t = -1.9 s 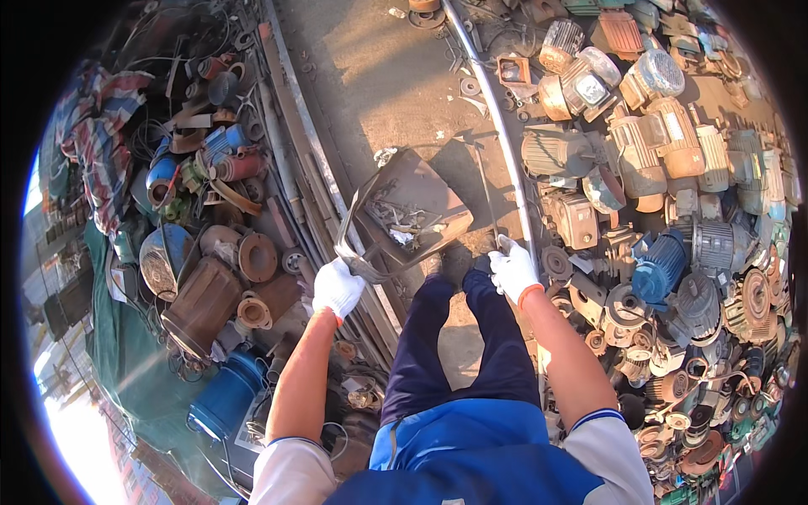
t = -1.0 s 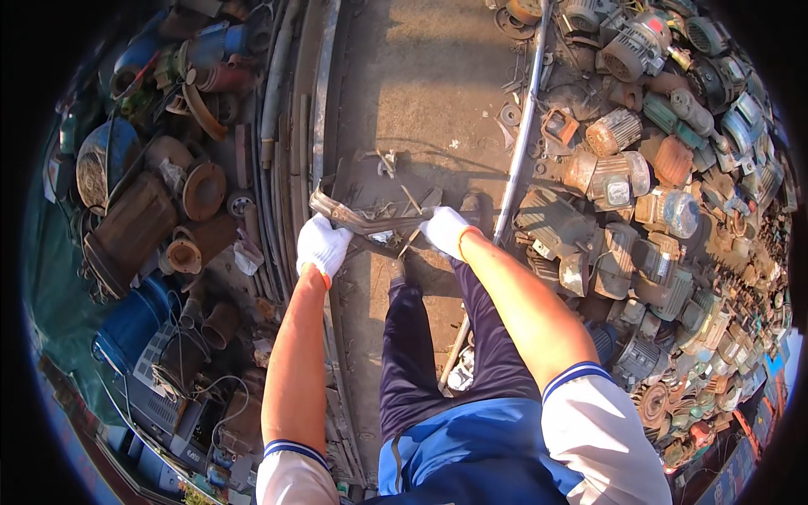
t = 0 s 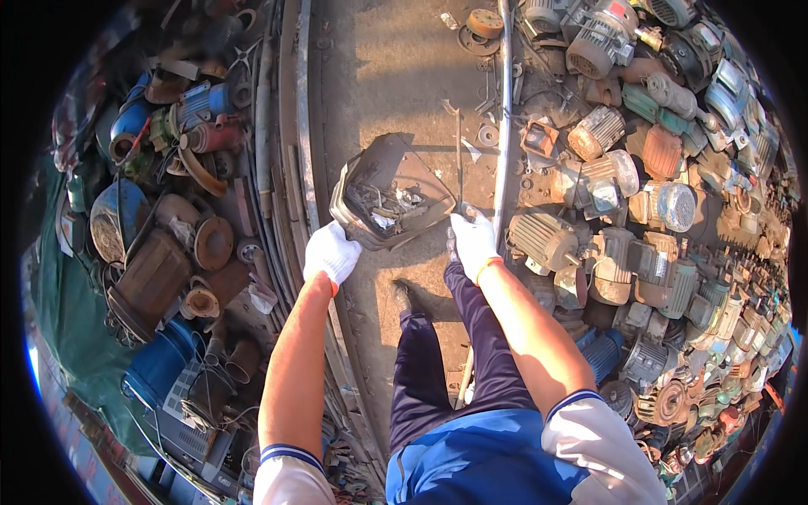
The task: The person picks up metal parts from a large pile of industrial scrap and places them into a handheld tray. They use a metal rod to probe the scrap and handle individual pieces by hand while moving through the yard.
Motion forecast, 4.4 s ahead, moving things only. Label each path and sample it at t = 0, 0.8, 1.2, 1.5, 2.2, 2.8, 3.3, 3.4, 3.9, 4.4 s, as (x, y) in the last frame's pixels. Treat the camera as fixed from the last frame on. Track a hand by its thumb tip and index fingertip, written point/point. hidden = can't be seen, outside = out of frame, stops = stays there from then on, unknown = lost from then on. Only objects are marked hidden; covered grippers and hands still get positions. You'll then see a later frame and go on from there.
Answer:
metal scoop tray with strap handle: (393, 192) (412, 183) (411, 184) (410, 192) (387, 195) (405, 133) (403, 131) (397, 133) (375, 141) (351, 139)
long thin metal rod tool: (458, 158) (436, 178) (437, 180) (463, 186) (481, 150) (478, 150) (450, 124) (420, 147) (408, 156) (470, 159)
white triangular scrap piece: (471, 149) (460, 140) (446, 153) (436, 168) (419, 165) (427, 118) (426, 118) (424, 118) hidden hidden
left hand: (355, 237)/(348, 232) (351, 234)/(346, 230) (350, 227)/(343, 221) (362, 227)/(351, 221) (349, 247)/(342, 239) (313, 166)/(313, 164) (312, 164)/(311, 160) (310, 172)/(308, 168) (332, 181)/(322, 176) (274, 234)/(271, 230)
right hand: (452, 215)/(459, 204) (434, 238)/(437, 228) (428, 228)/(432, 220) (442, 238)/(448, 229) (468, 195)/(472, 189) (458, 206)/(466, 199) (452, 174)/(456, 168) (437, 194)/(431, 194) (426, 206)/(428, 199) (472, 220)/(475, 216)

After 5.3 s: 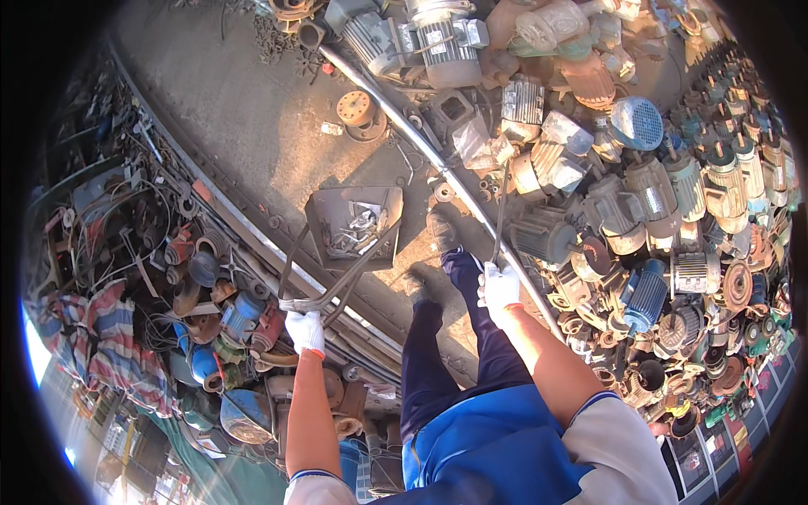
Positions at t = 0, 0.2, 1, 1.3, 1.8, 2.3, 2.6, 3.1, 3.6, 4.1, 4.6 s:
metal scoop tray with strap handle: (356, 226) (361, 218) (334, 246) (310, 270) (303, 265) (305, 273) (318, 271) (303, 301) (205, 298) (107, 219) (77, 128)
long thin metal rod tool: (501, 212) (499, 206) (399, 231) (357, 169) (330, 202) (304, 214) (310, 224) (356, 189) (331, 99) (206, 22) hidden
clear crumpled plastic bag: (472, 138) (472, 138) (359, 237) (359, 246) (360, 248) (373, 240) (385, 226) (377, 235) (285, 259) (195, 186) (153, 114)
small white wrapper scrap: (331, 128) (331, 128) (331, 128) (331, 128) (331, 128) (293, 220) (284, 232) (263, 278) hidden hidden hidden
left hand: (313, 299)/(311, 300) (307, 287)/(303, 285) (316, 314)/(313, 311) (323, 317)/(320, 317) (308, 302)/(308, 303) (311, 309)/(314, 311) (327, 300)/(329, 301) (330, 333)/(332, 335) (224, 342)/(229, 342) (116, 257)/(125, 262) (70, 174)/(75, 179)
right hand: (487, 264)/(488, 255) (483, 253)/(484, 245) (440, 288)/(439, 269) (387, 204)/(389, 183) (377, 233)/(376, 213) (351, 216)/(345, 202) (356, 229)/(352, 212) (433, 227)/(429, 200) (380, 126)/(379, 125) (220, 21)/(238, 11) outside

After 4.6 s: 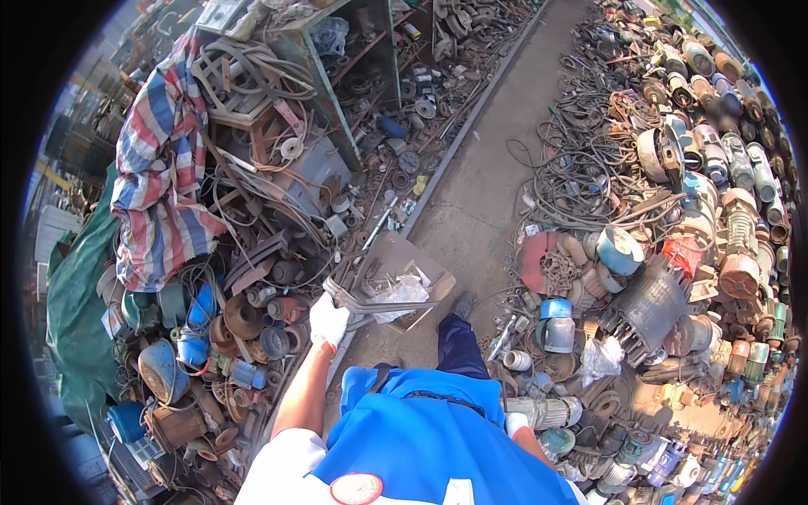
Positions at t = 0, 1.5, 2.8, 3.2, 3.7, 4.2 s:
metal scoop tray with strap handle: (399, 283) (490, 59) (523, 60) (535, 57) (539, 52) (531, 53)
long thin metal rod tool: hidden (554, 67) (546, 28) (542, 27) (544, 22) (528, 33)
clear crumpled plastic bag: (399, 298) hidden (514, 61) (532, 60) stops
left hand: (347, 302)/(339, 295) (509, 68)/(496, 72) (474, 93)/(467, 104) (515, 80)/(513, 89) (507, 81)/(506, 91) (519, 70)/(516, 79)
right hand: (501, 415)/(495, 421) (564, 88)/(565, 91) (555, 47)/(555, 46) (557, 49)/(558, 48) (568, 41)/(569, 39) (557, 43)/(556, 41)

